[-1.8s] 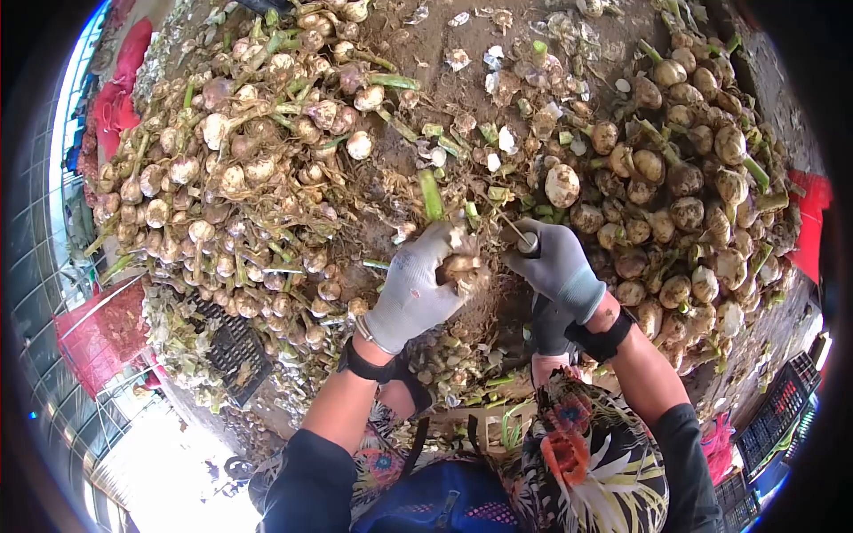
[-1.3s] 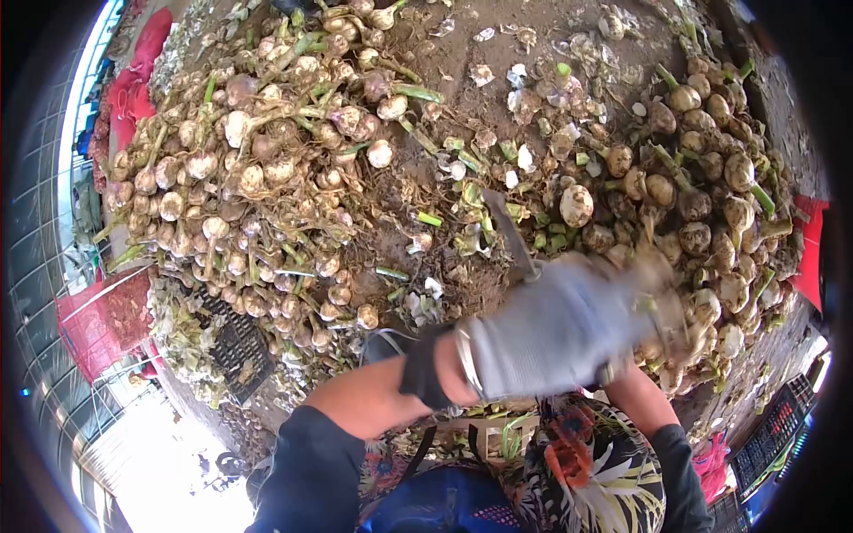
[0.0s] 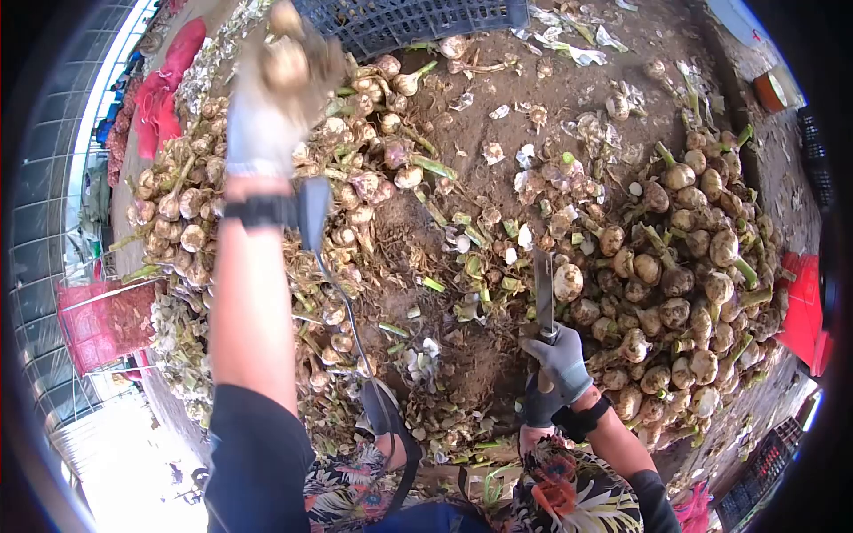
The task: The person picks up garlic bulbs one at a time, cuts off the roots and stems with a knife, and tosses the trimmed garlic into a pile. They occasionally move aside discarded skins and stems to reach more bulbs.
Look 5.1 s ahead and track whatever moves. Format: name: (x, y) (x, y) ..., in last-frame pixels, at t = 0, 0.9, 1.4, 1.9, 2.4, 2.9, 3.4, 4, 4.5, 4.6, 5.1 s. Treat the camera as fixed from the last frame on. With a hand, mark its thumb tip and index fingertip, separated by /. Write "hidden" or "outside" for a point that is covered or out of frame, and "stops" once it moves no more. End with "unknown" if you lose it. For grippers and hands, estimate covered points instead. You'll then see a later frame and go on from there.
broad steel knife: (544, 296) (556, 273) (521, 261) (441, 338) (500, 279) (486, 306) (544, 274) (539, 264) (466, 336) (463, 336) (487, 316)
large garlic bulb with green stem: (396, 152) (428, 189) (462, 309) (458, 306) (481, 385) (442, 327) hidden hidden hidden hidden hidden
white garlic bulb: (408, 175) (408, 175) (408, 175) (408, 175) (408, 175) (408, 175) (421, 235) (475, 317) (477, 312) (475, 312) (468, 333)
left hand: (263, 57)/(314, 50) (437, 206)/(416, 186) (484, 338)/(474, 296) (448, 342)/(435, 299) (486, 396)/(478, 334) (465, 373)/(471, 369) (426, 246)/(400, 226) (486, 336)/(480, 292) (478, 346)/(464, 306) (479, 348)/(462, 302) (489, 360)/(467, 304)
right hand: (522, 340)/(526, 336) (523, 318)/(522, 308) (481, 319)/(481, 294) (497, 344)/(493, 325) (508, 322)/(506, 313) (510, 343)/(509, 329) (527, 325)/(526, 316) (497, 323)/(497, 300) (515, 344)/(512, 329) (514, 344)/(511, 329) (519, 334)/(517, 324)

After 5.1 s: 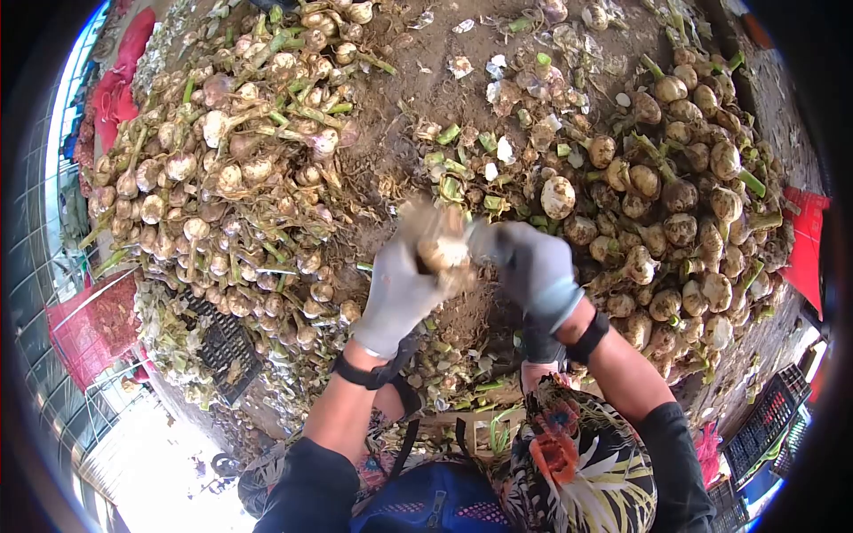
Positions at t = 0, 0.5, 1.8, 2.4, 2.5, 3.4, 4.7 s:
broad steel knife: (469, 237) (490, 240) (558, 209) (523, 236) (522, 236) (438, 303) (586, 291)
white garlic bulb: (444, 251) (409, 244) hidden hidden hidden hidden hidden
tan garlic bulb: (349, 310) (349, 310) (349, 310) (349, 310) (350, 310) (430, 283) (298, 456)
left hand: (475, 285)/(442, 223) (452, 288)/(458, 275) (409, 217)/(385, 192) (358, 327)/(339, 309) (361, 318)/(342, 298) (439, 318)/(417, 288) (359, 472)/(340, 454)
right hand: (509, 255)/(505, 244) (499, 273)/(500, 260) (520, 259)/(521, 248) (502, 285)/(500, 272) (500, 288)/(497, 275) (487, 304)/(480, 295) (562, 338)/(563, 329)

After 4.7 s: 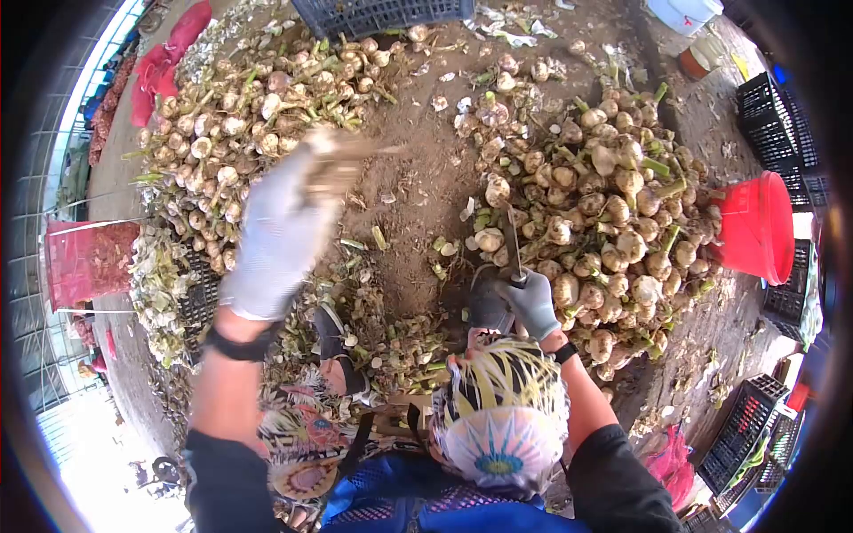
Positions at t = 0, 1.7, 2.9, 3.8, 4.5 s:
broad steel knife: (514, 247) (792, 295) (389, 243) (325, 234) (321, 293)
cream garlic bulb: hidden hidden (269, 317) (307, 276) (315, 278)
left hand: (348, 181)/(354, 141) (393, 311)/(404, 305) (284, 325)/(272, 317) (314, 290)/(311, 269) (311, 303)/(307, 284)
right hand: (497, 284)/(499, 281) (753, 316)/(730, 235) (376, 270)/(386, 267) (317, 279)/(323, 270) (345, 290)/(344, 283)

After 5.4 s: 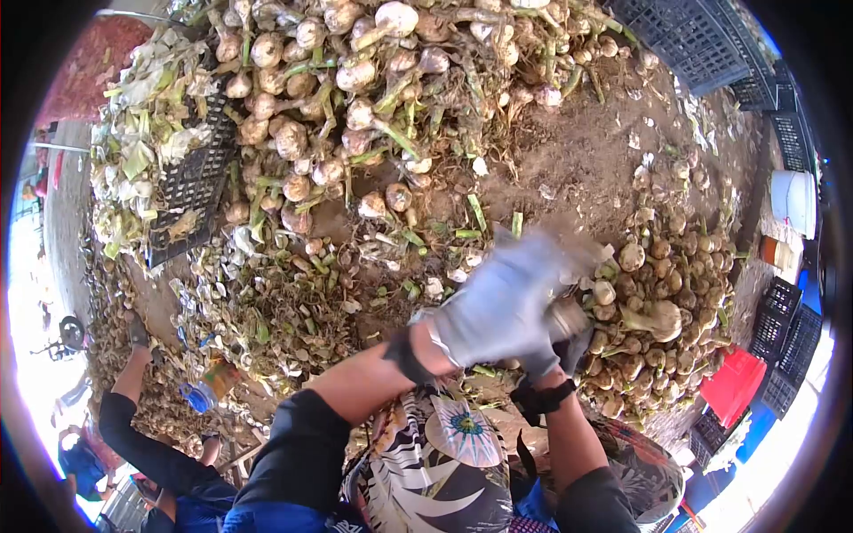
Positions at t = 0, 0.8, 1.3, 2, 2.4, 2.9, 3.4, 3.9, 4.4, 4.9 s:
broad steel knife: hidden (488, 231) (433, 290) (505, 263) (550, 252) (429, 265) (500, 239) (504, 233) (503, 261) (533, 250)
dirt-stained garlic bulb: (372, 205) (440, 264) (438, 268) (578, 289) hidden hidden hidden hidden hidden hidden
round tan garlic bulb: (399, 197) (399, 197) (399, 197) (399, 197) (378, 201) (445, 248) (443, 284) (450, 288) (630, 306) hidden
left hand: (566, 307)/(582, 259) (449, 285)/(443, 256) (442, 302)/(435, 257) (562, 346)/(591, 312) (381, 217)/(372, 189) (418, 273)/(418, 251) (426, 277)/(445, 257) (461, 285)/(454, 254) (581, 314)/(594, 275) (435, 167)/(408, 162)
right hand: (493, 316)/(497, 310) (458, 276)/(464, 249) (481, 292)/(476, 277) (493, 307)/(498, 301) (521, 283)/(521, 290) (473, 292)/(474, 273) (511, 280)/(517, 271) (471, 275)/(474, 265) (488, 307)/(492, 299) (505, 288)/(508, 291)

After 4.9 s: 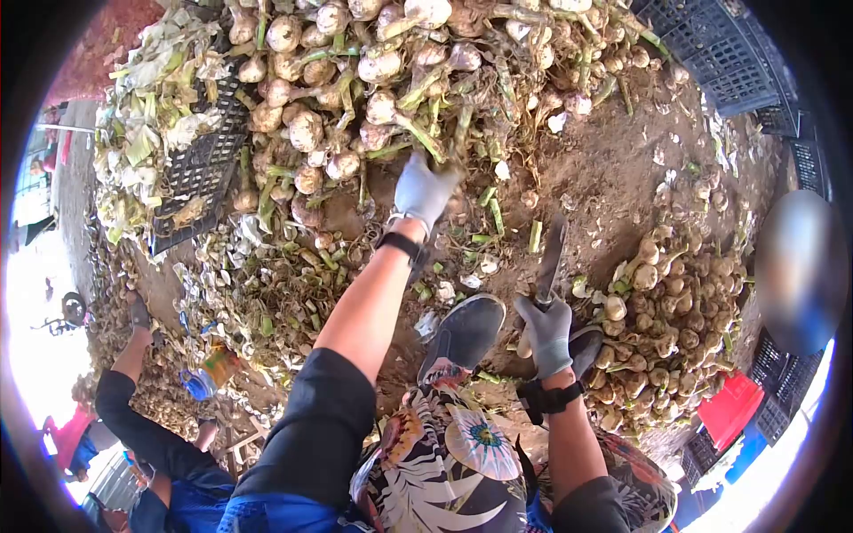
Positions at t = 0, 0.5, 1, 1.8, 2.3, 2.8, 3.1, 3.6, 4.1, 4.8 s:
broad steel knife: (550, 263) (566, 243) (542, 245) (449, 303) (507, 258) (535, 271) (597, 286) (597, 284) (578, 277) (588, 278)
dirt-stained garlic bulb: (446, 173) (484, 280) (466, 298) (465, 281) (479, 302) (645, 354) hidden hidden hidden hidden
small garlic bulb with dry stem: hidden hidden hidden hidden hidden hidden hidden hidden (328, 235) (486, 267)
left hand: (456, 168)/(428, 160) (484, 287)/(468, 280) (479, 328)/(459, 261) (463, 317)/(459, 268) (486, 331)/(485, 308) (583, 364)/(607, 352) (434, 203)/(428, 203) (382, 202)/(375, 193) (334, 247)/(313, 228) (485, 277)/(495, 256)
right hand: (519, 299)/(522, 302) (513, 282)/(515, 270) (490, 293)/(484, 284) (498, 316)/(497, 299) (504, 307)/(507, 285) (534, 313)/(530, 309) (557, 316)/(557, 319) (562, 313)/(559, 307) (540, 310)/(541, 303) (545, 309)/(545, 303)

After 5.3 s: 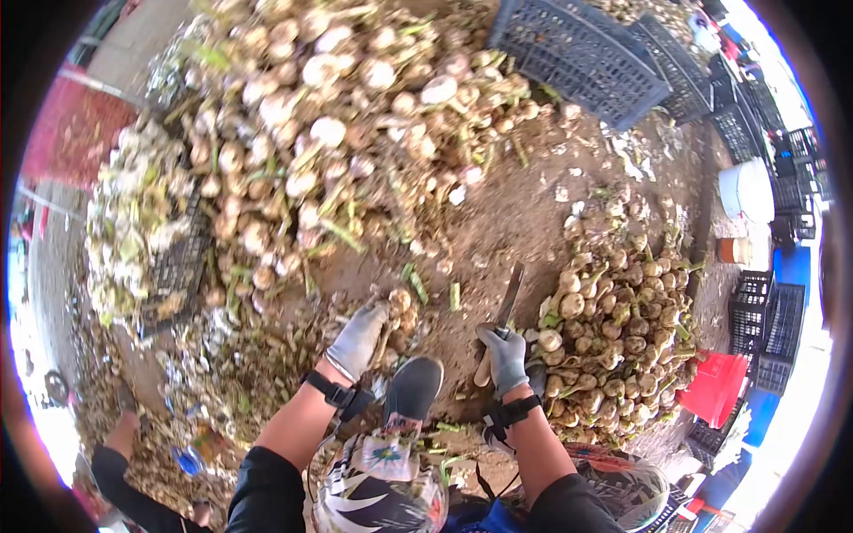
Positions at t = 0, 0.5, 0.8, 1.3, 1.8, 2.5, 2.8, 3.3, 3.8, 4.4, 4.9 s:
broad steel knife: (509, 300) (555, 284) (562, 287) (560, 296) (515, 290) (416, 338) (430, 333) (424, 315) (528, 315) (513, 284) (519, 283)
small garlic bulb with dry stem: (400, 305) outside hidden hidden hidden hidden hidden hidden hidden hidden hidden
tan garlic bulb: hidden hidden hidden hidden (453, 325) (432, 316) (428, 331) (410, 318) hidden hidden hidden
purple-tinged garlic bulb: hidden hidden hidden hidden (463, 231) (463, 231) (463, 231) (463, 231) (462, 262) (458, 305) (461, 312)
left hand: (396, 299)/(408, 303) outside (465, 115)/(474, 94) (415, 271)/(427, 251) (448, 341)/(446, 307) (432, 344)/(427, 306) (439, 353)/(435, 314) (420, 357)/(428, 350) (486, 264)/(476, 234) (462, 327)/(462, 301) (453, 334)/(455, 298)
right hand: (480, 329)/(481, 328) (524, 298)/(524, 297) (529, 304)/(529, 305) (529, 314)/(529, 318) (469, 322)/(467, 309) (460, 351)/(459, 338) (470, 343)/(469, 332) (451, 345)/(452, 331) (497, 345)/(497, 345) (479, 322)/(481, 308) (473, 321)/(472, 304)

